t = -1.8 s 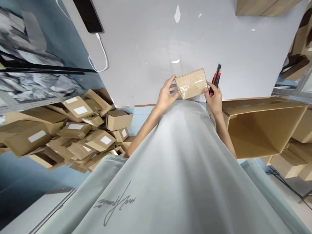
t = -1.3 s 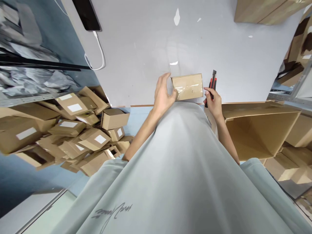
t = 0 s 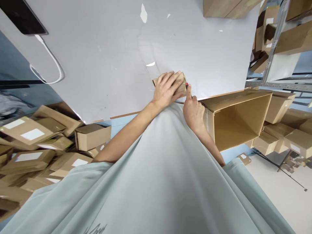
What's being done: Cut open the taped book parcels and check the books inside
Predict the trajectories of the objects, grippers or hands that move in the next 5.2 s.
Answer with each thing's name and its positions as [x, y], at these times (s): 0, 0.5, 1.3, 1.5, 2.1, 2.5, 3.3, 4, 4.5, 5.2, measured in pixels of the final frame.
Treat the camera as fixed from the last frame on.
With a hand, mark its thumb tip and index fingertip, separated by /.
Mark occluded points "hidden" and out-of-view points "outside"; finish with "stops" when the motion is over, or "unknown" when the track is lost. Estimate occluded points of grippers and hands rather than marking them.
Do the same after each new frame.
small taped cardboard box: [175, 85] [179, 91] [174, 75] [172, 76] [169, 90] [173, 88] [174, 89] [174, 92] [176, 93] [178, 94]
red and black utility knife: [187, 86] [190, 98] [194, 62] [193, 73] [190, 82] [189, 84] [185, 89] [187, 95] [190, 99] [188, 77]
left hand: [186, 93]/[184, 82] [188, 104]/[187, 88] [175, 94]/[175, 84] [164, 91]/[152, 77] [161, 82]/[163, 78] [175, 80]/[175, 78] [175, 79]/[178, 79] [179, 82]/[182, 83] [181, 85]/[184, 84] [183, 84]/[183, 84]
right hand: [188, 101]/[190, 85] [192, 111]/[192, 96] [188, 75]/[186, 69] [183, 77]/[186, 69] [184, 91]/[186, 95] unknown

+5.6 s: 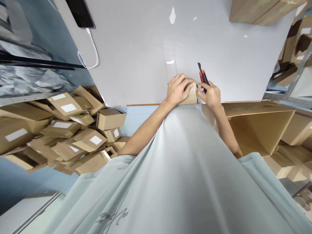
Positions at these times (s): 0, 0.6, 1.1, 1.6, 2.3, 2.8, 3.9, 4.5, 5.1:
small taped cardboard box: [188, 92] [170, 91] [174, 76] [173, 80] [183, 87] [185, 88] [185, 87] [188, 85] [188, 85]
red and black utility knife: [203, 77] [191, 86] [202, 68] [199, 73] [184, 82] [180, 97] [181, 107] [203, 92] [200, 88]
left hand: [195, 83]/[194, 83] [156, 86]/[151, 79] [162, 86]/[156, 75] [163, 80]/[156, 66] [169, 80]/[172, 76] [170, 81]/[172, 80] [172, 81]/[174, 81] [198, 93]/[198, 85] [195, 99]/[199, 84]
right hand: [199, 88]/[198, 84] [185, 88]/[185, 87] [192, 78]/[193, 76] [189, 82]/[189, 78] [183, 94]/[181, 78] [182, 104]/[180, 91] [181, 114]/[183, 102] [201, 99]/[205, 86] [202, 103]/[201, 87]

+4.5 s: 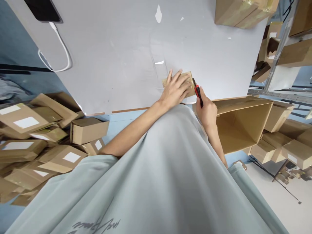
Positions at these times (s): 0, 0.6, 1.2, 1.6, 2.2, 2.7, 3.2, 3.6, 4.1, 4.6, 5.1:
small taped cardboard box: [183, 85] [184, 84] [185, 88] [186, 87] [158, 92] [162, 81] [155, 81] [153, 81] [156, 79] [171, 78] [176, 79]
red and black utility knife: [198, 92] [197, 86] [199, 94] [204, 101] [182, 82] [184, 71] [149, 84] [147, 82] [159, 79] [217, 70] [218, 77]
left hand: [194, 93]/[192, 85] [191, 99]/[193, 84] [191, 101]/[194, 88] [190, 102]/[193, 86] [156, 106]/[136, 82] [167, 97]/[154, 74] [159, 88]/[154, 70] [158, 87]/[154, 71] [157, 86]/[153, 71] [159, 87]/[150, 72] [166, 90]/[164, 83]
right hand: [197, 98]/[200, 86] [198, 102]/[196, 87] [200, 109]/[199, 95] [204, 109]/[206, 99] [182, 82]/[180, 85] [191, 73]/[191, 74] [167, 84]/[170, 81] [165, 82]/[170, 80] [173, 77]/[177, 81] [216, 71]/[215, 73] [176, 77]/[172, 72]

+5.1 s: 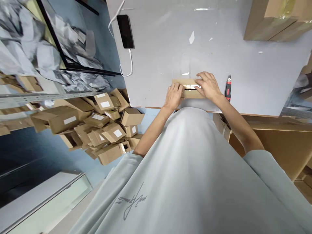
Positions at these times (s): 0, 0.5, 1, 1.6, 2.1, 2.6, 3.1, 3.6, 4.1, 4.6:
small taped cardboard box: [190, 88] [187, 86] [187, 85] [94, 118] stops
small colorful children's book: hidden hidden hidden [181, 81] [173, 72] [165, 71] [174, 64] [174, 61] [180, 61] [168, 64]
left hand: [185, 96]/[184, 90] [192, 106]/[187, 102] [195, 94]/[194, 94] [159, 83]/[159, 88] [145, 64]/[152, 74] [146, 57]/[148, 67] [170, 75]/[170, 64] [158, 73]/[163, 72] [176, 89]/[178, 82] [153, 68]/[160, 73]
right hand: [195, 86]/[193, 82] [200, 71]/[198, 63] [208, 81]/[213, 72] [204, 88]/[199, 89] [179, 96]/[191, 96] [180, 78]/[190, 78] [182, 80]/[184, 78] [188, 73]/[198, 63] [180, 79]/[183, 87] [185, 73]/[190, 71]

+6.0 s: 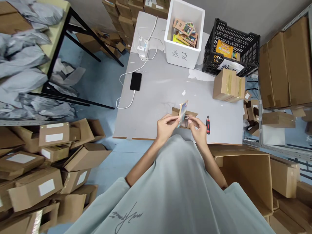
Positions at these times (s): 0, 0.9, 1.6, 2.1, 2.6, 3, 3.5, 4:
small colorful children's book: [182, 114] [184, 116] [185, 114] [189, 116] [186, 113] [187, 117] [186, 116] [184, 115]
left hand: [181, 118]/[180, 118] [178, 117]/[177, 119] [179, 118]/[178, 114] [182, 119]/[181, 119] [186, 124]/[187, 118] [179, 117]/[178, 115] [176, 115]/[176, 110] [174, 109]/[176, 118]
right hand: [189, 120]/[188, 117] [193, 116]/[192, 113] [188, 117]/[191, 120] [194, 115]/[195, 111] [190, 118]/[186, 120] [193, 117]/[192, 115] [196, 116]/[195, 114] [194, 115]/[189, 120]

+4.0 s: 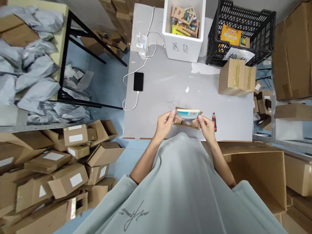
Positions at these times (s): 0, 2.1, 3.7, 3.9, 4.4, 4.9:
small taped cardboard box: [188, 122] [168, 130] outside outside outside hidden
small colorful children's book: [188, 114] [184, 21] hidden hidden hidden hidden
left hand: [176, 111]/[180, 119] [148, 135]/[150, 131] outside outside outside outside

